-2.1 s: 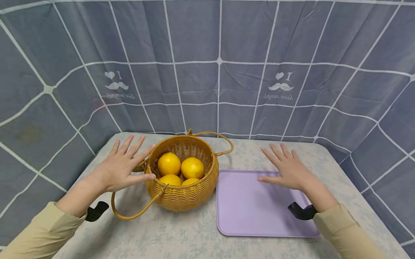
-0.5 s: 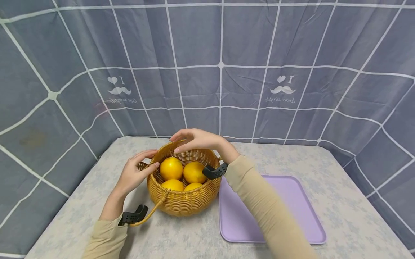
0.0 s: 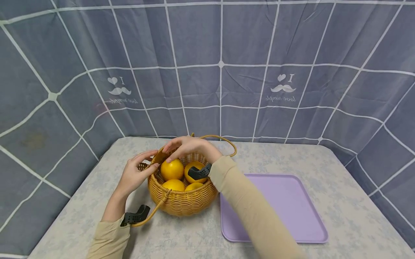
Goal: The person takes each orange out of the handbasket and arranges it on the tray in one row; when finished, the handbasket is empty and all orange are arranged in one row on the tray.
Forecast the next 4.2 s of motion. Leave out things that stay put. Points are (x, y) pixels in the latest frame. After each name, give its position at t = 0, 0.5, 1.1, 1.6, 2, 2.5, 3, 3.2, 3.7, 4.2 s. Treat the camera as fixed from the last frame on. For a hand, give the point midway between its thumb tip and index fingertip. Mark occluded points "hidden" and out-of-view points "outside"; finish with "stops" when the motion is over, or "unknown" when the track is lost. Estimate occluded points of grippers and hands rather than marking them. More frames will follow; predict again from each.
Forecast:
orange: (172, 169) (172, 169) (174, 169) (174, 169) (175, 169) (176, 169) (178, 169) (178, 168) (193, 149) (226, 155)
right hand: (163, 157) (164, 162) (168, 166) (169, 168) (170, 170) (172, 171) (174, 170) (172, 168) (191, 149) (222, 153)

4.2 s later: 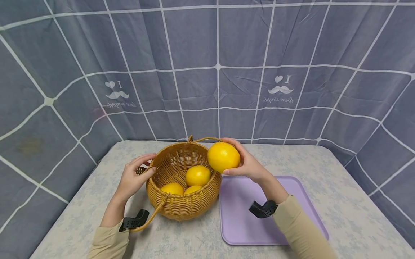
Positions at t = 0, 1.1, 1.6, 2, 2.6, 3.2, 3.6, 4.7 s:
orange: (224, 157) (236, 187) (235, 192) (235, 193) (234, 194) stops
right hand: (220, 155) (232, 185) (233, 190) (230, 190) (229, 191) stops

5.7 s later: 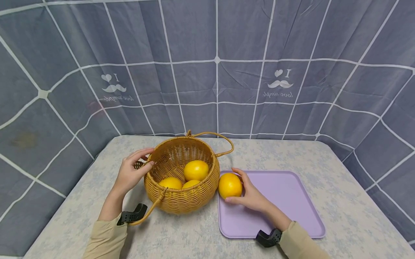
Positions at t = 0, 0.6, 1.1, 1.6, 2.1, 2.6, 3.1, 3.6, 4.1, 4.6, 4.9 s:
orange: (196, 170) (196, 170) (196, 170) (196, 170) (196, 170) (196, 170) (196, 170) (195, 171) (192, 172) (188, 173) (188, 173)
right hand: (227, 184) (233, 168) (215, 149) (193, 145) (180, 156) (182, 168) (184, 170) (182, 171) (183, 172) (182, 176) (182, 176)

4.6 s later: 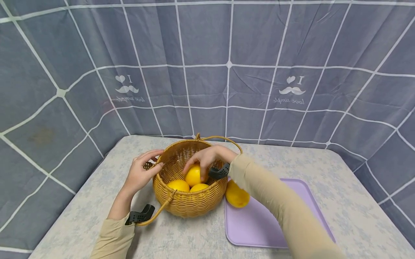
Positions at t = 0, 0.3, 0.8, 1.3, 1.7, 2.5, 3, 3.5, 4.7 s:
orange: (196, 176) (196, 176) (196, 176) (196, 176) (195, 175) (195, 175) (194, 172) (190, 162) (233, 160)
right hand: (191, 178) (190, 179) (189, 178) (189, 177) (190, 177) (189, 177) (188, 174) (184, 161) (230, 153)

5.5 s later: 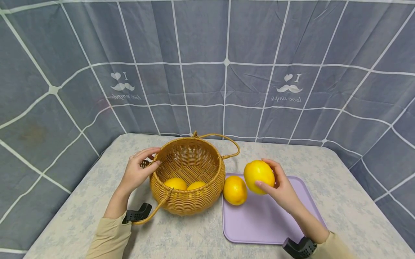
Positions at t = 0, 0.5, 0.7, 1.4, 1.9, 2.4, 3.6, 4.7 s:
orange: (259, 177) (264, 186) (264, 187) (261, 191) stops
right hand: (257, 171) (264, 180) (263, 181) (259, 186) (258, 187) (257, 185) (257, 185) (260, 181)

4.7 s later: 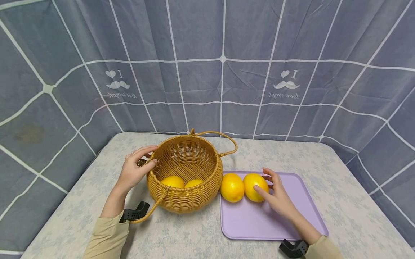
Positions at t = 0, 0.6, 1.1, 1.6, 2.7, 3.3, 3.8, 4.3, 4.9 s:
right hand: (257, 178) (261, 170) (248, 153) (221, 140) (171, 144) (163, 166) (165, 173) (164, 176) (166, 180)

